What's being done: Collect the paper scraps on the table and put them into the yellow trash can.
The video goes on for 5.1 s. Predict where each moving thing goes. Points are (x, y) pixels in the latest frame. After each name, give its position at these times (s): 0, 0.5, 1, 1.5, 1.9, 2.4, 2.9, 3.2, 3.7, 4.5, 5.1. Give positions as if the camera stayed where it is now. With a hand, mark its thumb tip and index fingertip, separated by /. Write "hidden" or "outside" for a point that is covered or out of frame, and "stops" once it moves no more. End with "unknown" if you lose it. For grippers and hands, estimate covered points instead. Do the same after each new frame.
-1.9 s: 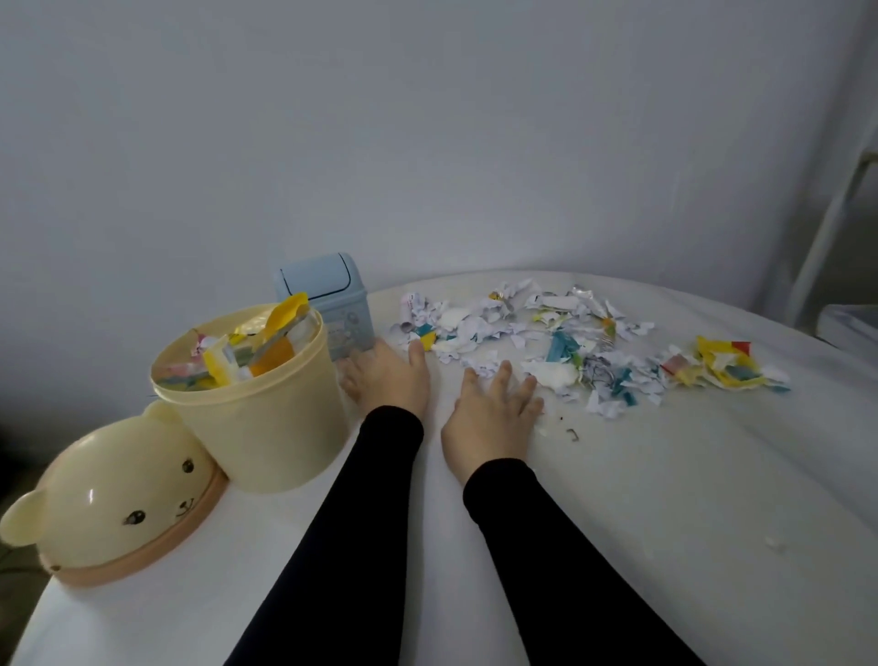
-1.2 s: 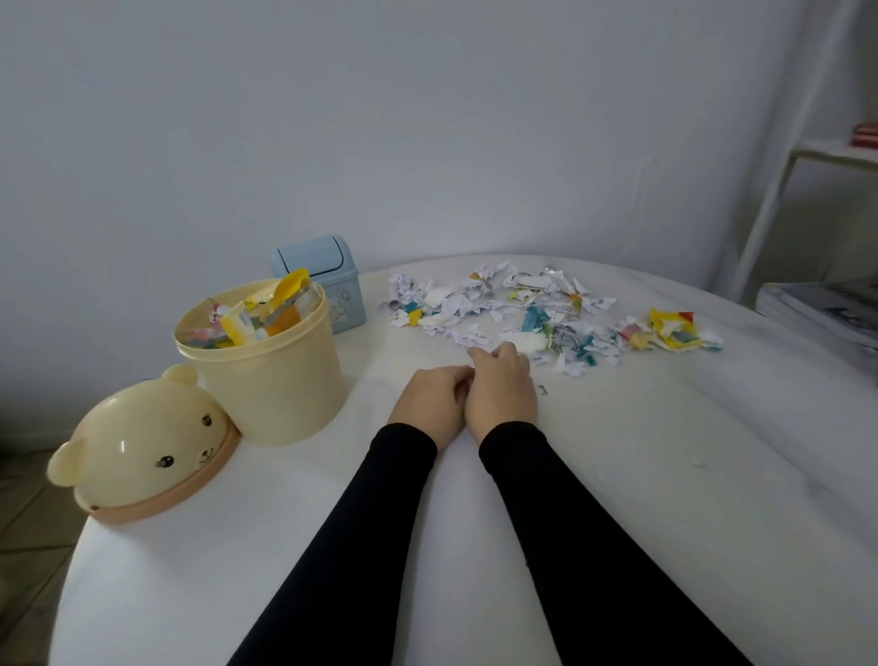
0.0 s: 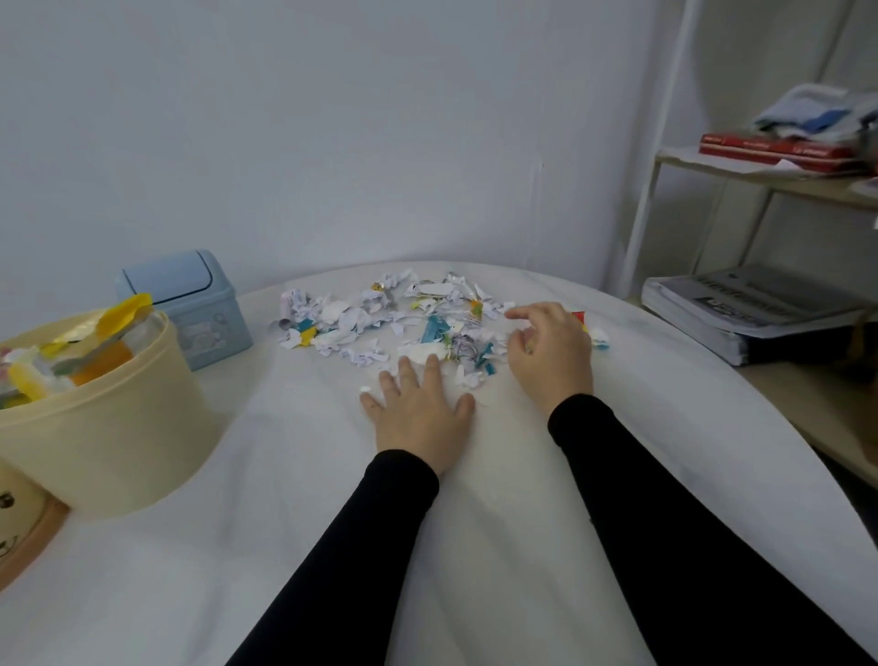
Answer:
bunch of colorful and white paper scraps: (480, 349) (478, 347) (432, 383) (418, 388) (407, 383) (401, 386) (387, 392) (359, 358) (185, 203) (13, 276) (32, 358)
left hand: (466, 389)/(429, 348) (473, 362)/(471, 344) (418, 399)/(403, 396) (419, 399)/(403, 394) (386, 397)/(381, 383) (355, 410)/(373, 376) (325, 422)/(356, 383) (295, 385)/(339, 343) (108, 209)/(162, 166) (23, 308)/(58, 295) (48, 273)/(105, 292)
right hand: (520, 335)/(507, 316) (493, 340)/(496, 320) (444, 388)/(436, 365) (427, 402)/(447, 346) (427, 381)/(430, 364) (455, 373)/(437, 358) (465, 358)/(437, 331) (439, 328)/(411, 299) (304, 220)/(267, 183) (65, 234)/(42, 197) (91, 316)/(86, 320)

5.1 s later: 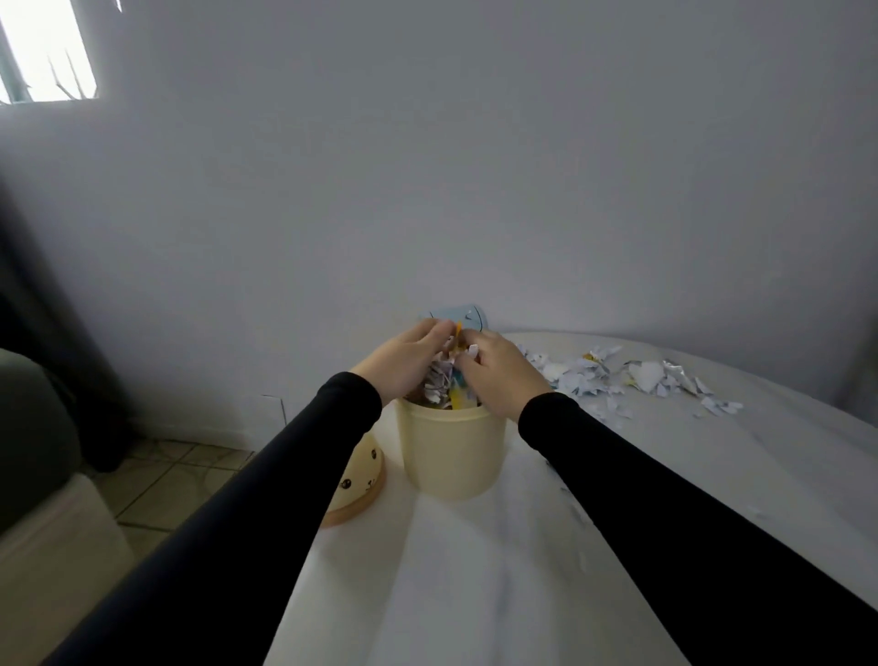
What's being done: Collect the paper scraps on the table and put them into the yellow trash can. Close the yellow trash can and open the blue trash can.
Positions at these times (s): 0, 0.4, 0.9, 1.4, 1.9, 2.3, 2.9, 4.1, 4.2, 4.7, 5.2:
yellow bear-face lid: (353, 481) (353, 481) (353, 481) (353, 481) (353, 481) (353, 481) (353, 481) (341, 454) (340, 454) (330, 462) (349, 350)
yellow trash can body: (453, 439) (453, 439) (453, 439) (469, 439) (464, 435) (458, 434) (452, 437) (435, 436) (434, 437) (433, 437) (424, 454)
bunch of colorful and white paper scraps: (447, 373) (463, 377) (487, 371) (491, 378) (494, 374) (474, 379) (479, 375) (434, 386) stops
left hand: (454, 321)/(465, 335) (453, 353)/(456, 346) (463, 363)/(483, 369) (457, 329)/(448, 318) (484, 376)/(485, 382) (440, 327)/(452, 320) (447, 358)/(449, 373) (348, 449)/(306, 419) (361, 450)/(297, 419) (399, 478)/(307, 432) (412, 376)/(299, 330)
right hand: (456, 350)/(446, 350) (464, 343)/(450, 357) (497, 352)/(492, 291) (470, 416)/(515, 335) (441, 427)/(516, 346) (438, 425)/(509, 347) (421, 432)/(485, 350) (409, 430)/(502, 342) (410, 431)/(496, 342) (410, 428)/(478, 350) (404, 440)/(469, 357)

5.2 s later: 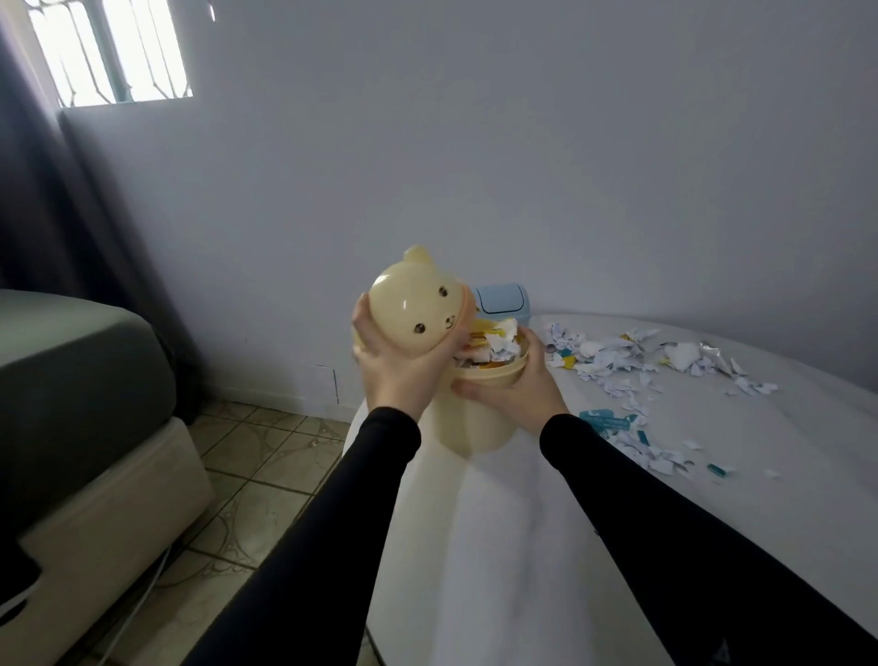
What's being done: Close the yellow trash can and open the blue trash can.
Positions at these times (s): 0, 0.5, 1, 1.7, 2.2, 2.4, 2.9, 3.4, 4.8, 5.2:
yellow bear-face lid: (417, 305) (468, 320) (455, 318) (446, 316) (445, 311) (441, 313) (443, 315) (436, 309) (424, 307) (424, 307)
yellow trash can body: (472, 398) (457, 409) (446, 407) (440, 399) (439, 397) (440, 397) (440, 397) (450, 381) (422, 369) (422, 369)
blue swing lid: (499, 301) (499, 301) (499, 301) (499, 301) (499, 301) (499, 301) (499, 301) (499, 301) (514, 308) (546, 327)
blue trash can body: hidden (513, 330) (513, 330) (513, 330) (513, 330) (513, 330) (513, 330) (513, 330) (532, 331) (557, 356)
left hand: (466, 330)/(375, 290) (498, 361)/(440, 278) (476, 358)/(429, 277) (470, 356)/(425, 273) (466, 352)/(424, 267) (462, 352)/(421, 269) (467, 355)/(415, 267) (454, 342)/(432, 272) (535, 326)/(514, 287) (557, 349)/(538, 289)
right hand: (456, 385)/(512, 323) (439, 399)/(491, 338) (427, 392)/(479, 333) (422, 381)/(471, 331) (425, 380)/(473, 329) (425, 381)/(474, 327) (426, 377)/(472, 323) (450, 387)/(475, 341) (503, 339)/(545, 324) (516, 363)/(580, 349)

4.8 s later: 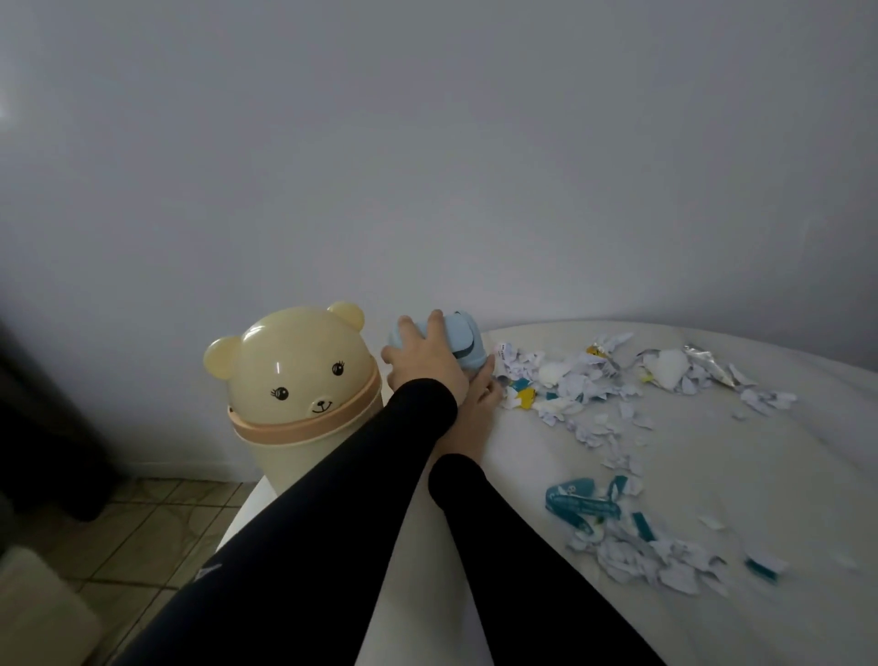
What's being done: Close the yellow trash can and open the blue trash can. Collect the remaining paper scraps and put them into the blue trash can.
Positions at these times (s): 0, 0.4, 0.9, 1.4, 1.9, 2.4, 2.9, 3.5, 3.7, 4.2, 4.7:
blue swing lid: (446, 336) (483, 367) (440, 468) (414, 469) (286, 542) (310, 564) (271, 591) stops
blue trash can body: (466, 373) (497, 420) (469, 557) (467, 540) (434, 520) (435, 528) (401, 529) stops
pile of mostly white paper scraps: (610, 382) (610, 382) (610, 382) (610, 382) (610, 382) (610, 382) (610, 382) (623, 373) (607, 375) (583, 386) (587, 428)
left hand: (473, 362)/(437, 311) (497, 409)/(458, 320) (477, 544)/(385, 422) (446, 539)/(340, 466) (318, 611)/(191, 596) (373, 656)/(279, 600) (688, 660)/(674, 595) (577, 356)/(535, 344) (543, 339)/(501, 326) (567, 356)/(547, 348) (574, 372)/(569, 364)
right hand: (432, 385)/(487, 354) (443, 433)/(533, 395) (388, 597)/(512, 483) (383, 616)/(497, 488) (381, 615)/(513, 487) (374, 628)/(530, 504) (725, 581)/(731, 511) (682, 369)/(705, 341) (666, 347)/(709, 333) (591, 341)/(593, 322) (596, 380)/(579, 372)

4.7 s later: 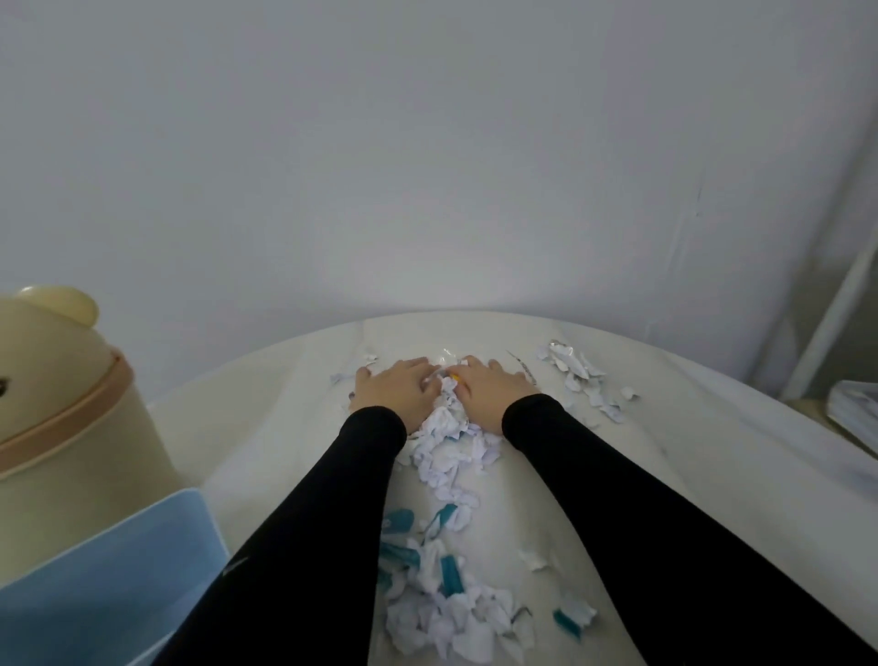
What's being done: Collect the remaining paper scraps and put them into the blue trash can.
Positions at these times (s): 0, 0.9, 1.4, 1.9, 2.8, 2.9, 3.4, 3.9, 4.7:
pile of mostly white paper scraps: (450, 433) (473, 528) (473, 528) (473, 525) outside outside outside outside outside
left hand: (434, 372)/(436, 362) (431, 363)/(413, 356) (409, 358)/(375, 334) (407, 358)/(402, 362) (489, 544)/(474, 518) (479, 553)/(454, 493) (473, 612)/(437, 537) outside/(463, 615) outside/(445, 604)
right hand: (459, 380)/(447, 370) (571, 367)/(579, 354) (547, 357)/(573, 329) (520, 372)/(510, 359) (488, 528)/(479, 494) (516, 530)/(505, 492) (510, 557)/(509, 504) outside/(516, 543) outside/(528, 525)

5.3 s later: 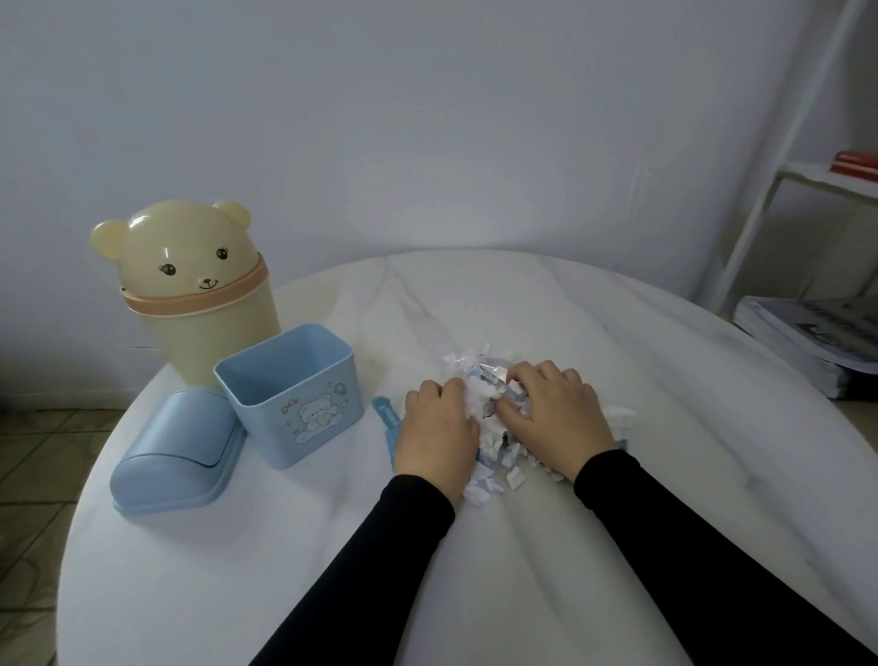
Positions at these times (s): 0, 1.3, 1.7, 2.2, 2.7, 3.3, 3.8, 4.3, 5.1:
blue trash can body: (292, 394) (292, 394) (292, 394) (292, 394) (292, 394) (292, 394) (292, 394) (329, 392) (349, 370)
pile of mostly white paper scraps: (497, 419) (385, 336) (394, 331) (306, 279) (300, 300) (328, 361) (337, 366) (342, 365) (365, 358)
left hand: (467, 402)/(459, 374) (301, 322)/(323, 299) (323, 314)/(345, 308) (326, 348)/(322, 335) (312, 287)/(282, 246) (301, 327)/(333, 313) (319, 343)/(322, 315) (323, 346)/(308, 376) (342, 327)/(348, 349)
right hand: (496, 393)/(510, 379) (429, 310)/(442, 300) (432, 287)/(439, 246) (325, 239)/(321, 215) (312, 294)/(311, 271) (309, 342)/(317, 344) (358, 318)/(358, 296) (294, 435)/(374, 308) (313, 396)/(394, 304)

